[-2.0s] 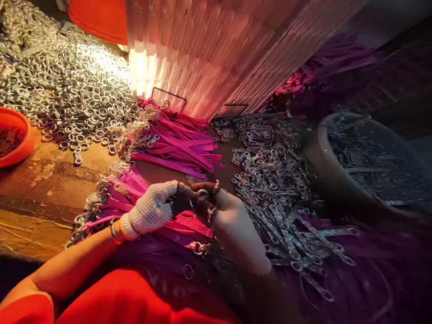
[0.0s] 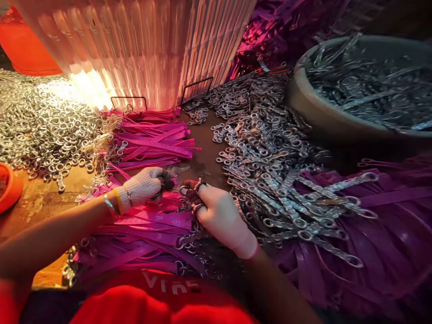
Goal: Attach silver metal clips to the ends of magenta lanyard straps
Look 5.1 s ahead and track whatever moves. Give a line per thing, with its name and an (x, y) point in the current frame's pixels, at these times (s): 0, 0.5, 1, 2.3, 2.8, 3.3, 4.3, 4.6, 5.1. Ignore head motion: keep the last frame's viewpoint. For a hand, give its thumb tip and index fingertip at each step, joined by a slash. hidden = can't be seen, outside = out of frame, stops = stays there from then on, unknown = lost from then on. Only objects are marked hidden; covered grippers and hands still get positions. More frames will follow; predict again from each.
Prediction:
bunch of silver metal rings: hidden (155, 206) (144, 202) (150, 216) (148, 218) (145, 227) (142, 233) (141, 235) (127, 227)
silver metal clip: (186, 190) (171, 199) (164, 196) hidden hidden hidden hidden hidden hidden
silver metal clip: hidden hidden hidden hidden (237, 181) (158, 200) (166, 207) (167, 210) (180, 192)
left hand: (174, 183)/(170, 190) (157, 205)/(158, 207) (155, 198)/(150, 207) (157, 196)/(171, 194) (157, 198)/(163, 197) (155, 203)/(164, 202) unknown
right hand: (199, 201)/(185, 195) (182, 209)/(178, 214) (178, 208)/(170, 204) (285, 177)/(281, 179) (213, 187)/(213, 170) (157, 212)/(149, 197) (168, 217)/(156, 201) (167, 217)/(158, 204) (173, 196)/(174, 188)

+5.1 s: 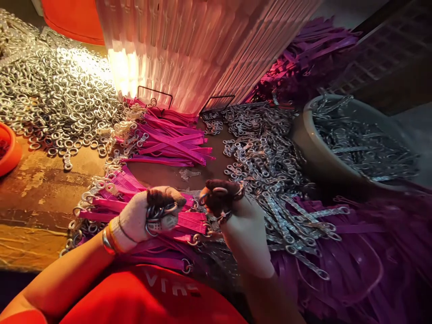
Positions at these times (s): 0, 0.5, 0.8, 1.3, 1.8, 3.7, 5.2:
bunch of silver metal rings: (158, 217) (166, 221) hidden hidden hidden (126, 204) (172, 236)
silver metal clip: (216, 192) (201, 203) (202, 206) (222, 191) (215, 191) hidden hidden
magenta lanyard strap: hidden hidden (163, 162) (154, 159) (163, 157) hidden hidden
left hand: (176, 198)/(185, 204) (188, 202)/(184, 212) (193, 207)/(183, 216) (200, 169)/(197, 170) (201, 170)/(199, 170) (148, 179)/(156, 189) (195, 218)/(183, 235)
right hand: (208, 195)/(208, 187) (207, 215)/(192, 193) (205, 220)/(191, 213) (221, 198)/(213, 201) (221, 205)/(208, 190) (266, 203)/(263, 198) (202, 234)/(204, 238)

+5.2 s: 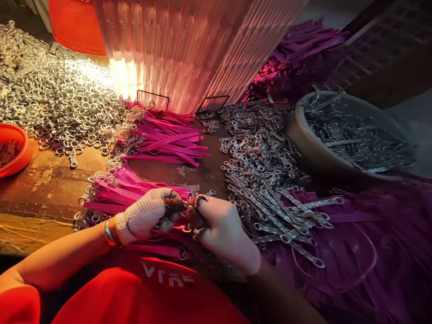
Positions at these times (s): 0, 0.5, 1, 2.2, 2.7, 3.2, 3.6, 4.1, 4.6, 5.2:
bunch of silver metal rings: (166, 219) hidden hidden hidden hidden (160, 198) (166, 202) (155, 206) (149, 220) (159, 221)
silver metal clip: (198, 202) (206, 178) (200, 181) (184, 203) (214, 205) hidden hidden hidden hidden hidden
magenta lanyard strap: hidden hidden (168, 134) (158, 172) (156, 185) hidden hidden hidden hidden hidden
left hand: (187, 203)/(177, 218) (197, 140)/(196, 143) (201, 139)/(203, 146) (168, 206)/(171, 212) unknown
right hand: (194, 218)/(196, 222) (208, 186)/(205, 195) (212, 196)/(199, 189) (187, 208)/(185, 214) (238, 202)/(235, 197) unknown

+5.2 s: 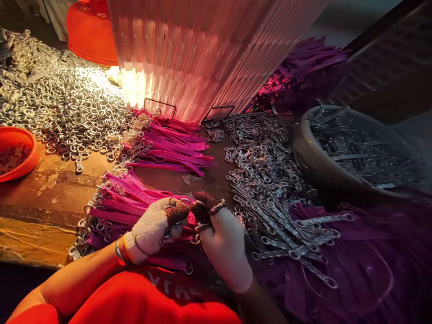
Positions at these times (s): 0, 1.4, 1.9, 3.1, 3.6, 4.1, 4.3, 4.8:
bunch of silver metal rings: (169, 234) hidden (186, 217) hidden (164, 224) (167, 237) (164, 245) (185, 220)
silver metal clip: (197, 206) (227, 196) (197, 205) (220, 222) hidden hidden hidden hidden
magenta lanyard strap: hidden hidden (163, 182) (160, 202) hidden hidden hidden hidden
silver metal clip: hidden hidden hidden hidden (275, 215) (198, 212) (196, 215) (205, 210)
right hand: (201, 214)/(190, 196) (237, 212)/(222, 197) (210, 220)/(202, 215) (232, 224)/(227, 215) (279, 219)/(271, 219) (198, 219)/(193, 197) (203, 228)/(187, 215) (207, 218)/(198, 215)

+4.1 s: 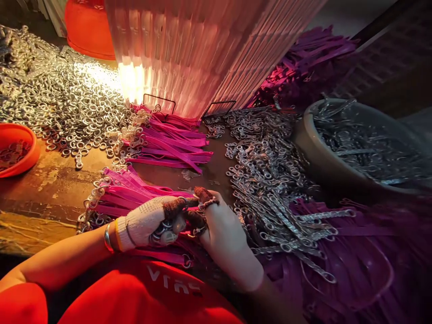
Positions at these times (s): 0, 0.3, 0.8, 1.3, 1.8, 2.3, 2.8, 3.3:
bunch of silver metal rings: (164, 230) (161, 238) (182, 214) (175, 216) (169, 219) (160, 218) (151, 216) (143, 215)
silver metal clip: (196, 207) (193, 210) (202, 204) (213, 199) (192, 201) (188, 213) (196, 225) (221, 230)
magenta lanyard strap: hidden hidden hidden (163, 160) (166, 172) (152, 187) (156, 200) (176, 214)
left hand: (192, 204)/(198, 215) (191, 211)/(182, 229) (199, 196)/(192, 209) (208, 165)/(202, 168) (197, 200)/(182, 214) (174, 224)/(176, 233) (149, 218)/(158, 225) (160, 192)/(163, 201)
right hand: (195, 214)/(190, 192) (200, 222)/(184, 209) (204, 212)/(195, 209) (225, 212)/(213, 206) (207, 221)/(195, 216) (204, 237)/(190, 229) (208, 242)/(201, 244) (258, 213)/(251, 207)

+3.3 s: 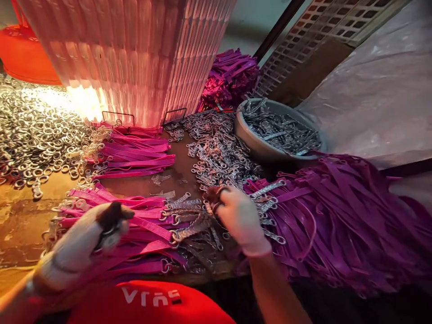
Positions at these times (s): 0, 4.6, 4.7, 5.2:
bunch of silver metal rings: (108, 234) hidden hidden (145, 229)
right hand: (217, 205)/(212, 201) (203, 218)/(198, 212) (228, 195)/(224, 192) (236, 183)/(233, 181)

